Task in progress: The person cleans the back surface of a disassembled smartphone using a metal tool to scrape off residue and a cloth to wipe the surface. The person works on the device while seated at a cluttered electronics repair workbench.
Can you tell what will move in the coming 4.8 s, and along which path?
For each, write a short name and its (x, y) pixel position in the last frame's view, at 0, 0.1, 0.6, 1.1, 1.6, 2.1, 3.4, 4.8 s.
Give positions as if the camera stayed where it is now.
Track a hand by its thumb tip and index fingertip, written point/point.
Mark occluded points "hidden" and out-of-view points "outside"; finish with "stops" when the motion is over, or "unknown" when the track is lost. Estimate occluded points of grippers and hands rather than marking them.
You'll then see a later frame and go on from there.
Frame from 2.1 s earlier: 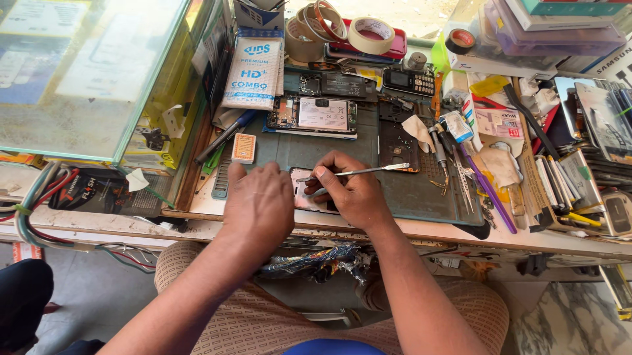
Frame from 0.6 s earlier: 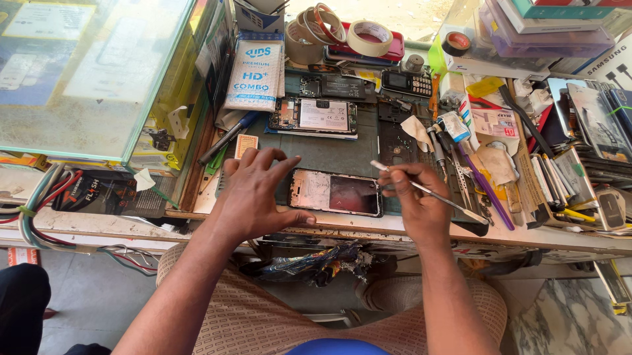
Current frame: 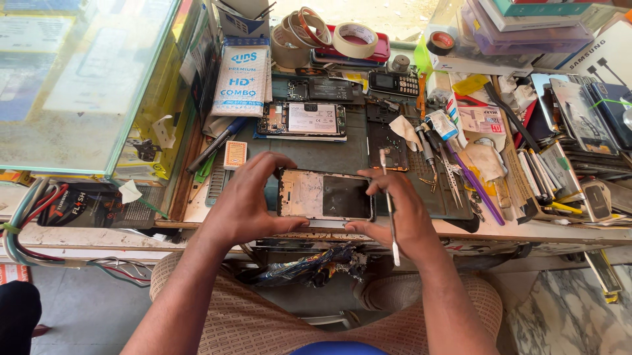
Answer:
smartphone frame with black and silver panel: (326, 195) (327, 197) (320, 270) (341, 325) (349, 328) stops
thin metal scraping tool: (389, 207) (400, 213) (407, 295) outside outside (366, 350) outside outside
left hand: (305, 224)/(291, 163) (305, 228)/(297, 160) (289, 226)/(321, 197) (337, 272)/(371, 283) (348, 281)/(379, 291) stops
right hand: (350, 227)/(374, 192) (350, 235)/(380, 197) (382, 300)/(376, 271) outside/(318, 340) outside/(315, 345) outside/(320, 348) outside/(308, 351) outside/(313, 352)

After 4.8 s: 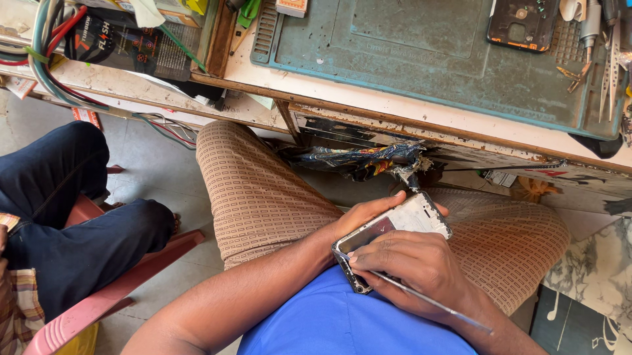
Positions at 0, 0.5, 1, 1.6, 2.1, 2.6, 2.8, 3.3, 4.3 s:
thin metal scraping tool: (417, 293) (418, 289) (420, 288) (418, 289) (418, 294) (429, 291) (442, 277) (454, 267) (489, 243)
left hand: (405, 192)/(440, 211) (405, 193)/(441, 214) (407, 194)/(442, 214) (406, 194)/(441, 214) (399, 188)/(435, 206) (400, 187)/(437, 203) (399, 188)/(436, 205) (391, 185)/(435, 204) (396, 192)/(433, 245)
right hand: (362, 274)/(359, 263) (364, 273)/(359, 261) (365, 274)/(362, 262) (361, 270)/(358, 258) (359, 264)/(364, 251) (373, 258)/(377, 242) (386, 248)/(390, 234) (395, 241)/(399, 227) (436, 209)/(443, 197)

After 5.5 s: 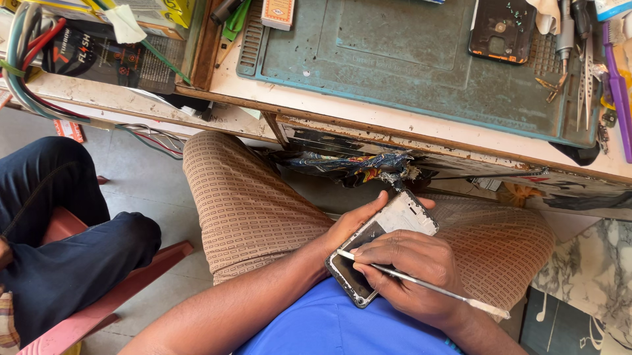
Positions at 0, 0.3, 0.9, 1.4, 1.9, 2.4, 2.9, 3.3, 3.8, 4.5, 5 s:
smartphone frame with black and silver panel: (382, 248) (382, 247) (381, 248) (381, 248) (381, 247) (381, 248) (379, 251) (373, 237) (376, 233) (394, 213) (420, 123)
thin metal scraping tool: (423, 283) (426, 282) (411, 282) (414, 304) (411, 311) (413, 313) (472, 309) (588, 134) outside hidden hidden
left hand: (385, 191)/(427, 205) (385, 192)/(424, 206) (385, 193)/(424, 209) (384, 193)/(423, 208) (386, 193)/(426, 208) (385, 195)/(423, 210) (382, 185)/(422, 204) (389, 169)/(436, 180) (398, 176)/(440, 196) (376, 109)/(466, 169) (369, 114)/(382, 104)
right hand: (359, 269)/(361, 255) (362, 259)/(366, 249) (348, 274)/(347, 263) (350, 280)/(348, 271) (349, 279)/(349, 269) (349, 277)/(351, 266) (416, 284)/(412, 271) (578, 164)/(600, 146) outside (461, 187)/(444, 166) (490, 126)/(475, 116)

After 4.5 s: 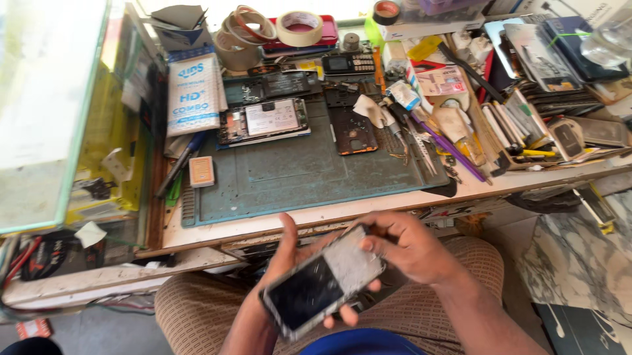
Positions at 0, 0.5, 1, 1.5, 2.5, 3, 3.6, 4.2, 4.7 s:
smartphone frame with black and silver panel: (324, 282) (318, 210) (299, 192) (302, 194) (308, 213) (308, 212) (311, 210) stops
black cleaning brush: (471, 72) (471, 72) (471, 72) (473, 58) (321, 192) (315, 192) (305, 198) (310, 192) (331, 185)
left hand: (278, 215)/(361, 229) (274, 220)/(288, 207) (264, 190)/(269, 181) (271, 196)/(274, 181) (282, 212)/(289, 207) (283, 209)/(290, 204) (285, 207)/(292, 200) stops
right hand: (362, 243)/(350, 232) (364, 194)/(357, 189) (445, 88)/(448, 82) (474, 65)/(476, 52) (317, 190)/(332, 190) (314, 190)/(330, 188) (305, 194)/(322, 191) (302, 193)/(319, 187) (330, 183)/(342, 179)

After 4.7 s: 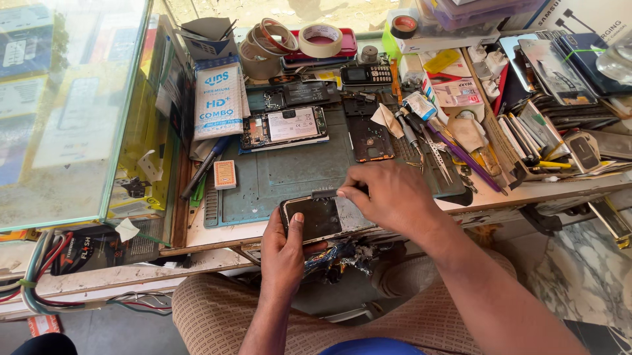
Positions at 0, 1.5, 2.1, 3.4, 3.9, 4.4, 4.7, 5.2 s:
black cleaning brush: (351, 191) (410, 214) (389, 227) (367, 225) (385, 224) (384, 225) (369, 226) (370, 226)
right hand: (345, 191)/(357, 187) (395, 218)/(406, 217) (378, 234)/(391, 233) (358, 233)/(373, 230) (374, 228)/(389, 227) (366, 229)/(381, 227) (358, 232)/(373, 229) (349, 232)/(366, 229)

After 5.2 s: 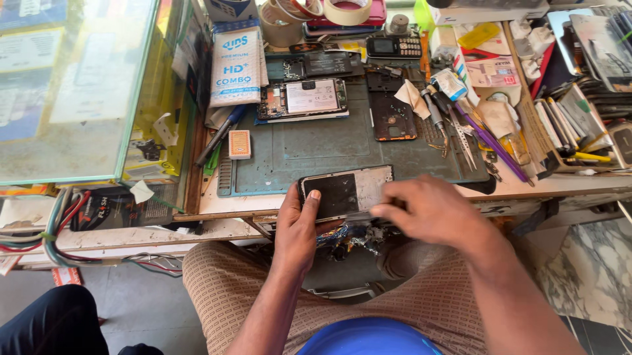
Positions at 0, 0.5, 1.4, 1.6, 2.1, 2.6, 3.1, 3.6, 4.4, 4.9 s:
black cleaning brush: (385, 208) (348, 214) (355, 224) (403, 232) (410, 213) (443, 203) (463, 209) (450, 221) (428, 222) (429, 214)
right hand: (362, 213)/(380, 212) (337, 217)/(353, 213) (345, 232)/(359, 228) (388, 230)/(402, 225) (399, 216)/(411, 212) (433, 207)/(449, 208) (454, 212)/(474, 215) (442, 221)/(455, 226) (421, 217)/(435, 222) (417, 215)/(431, 217)

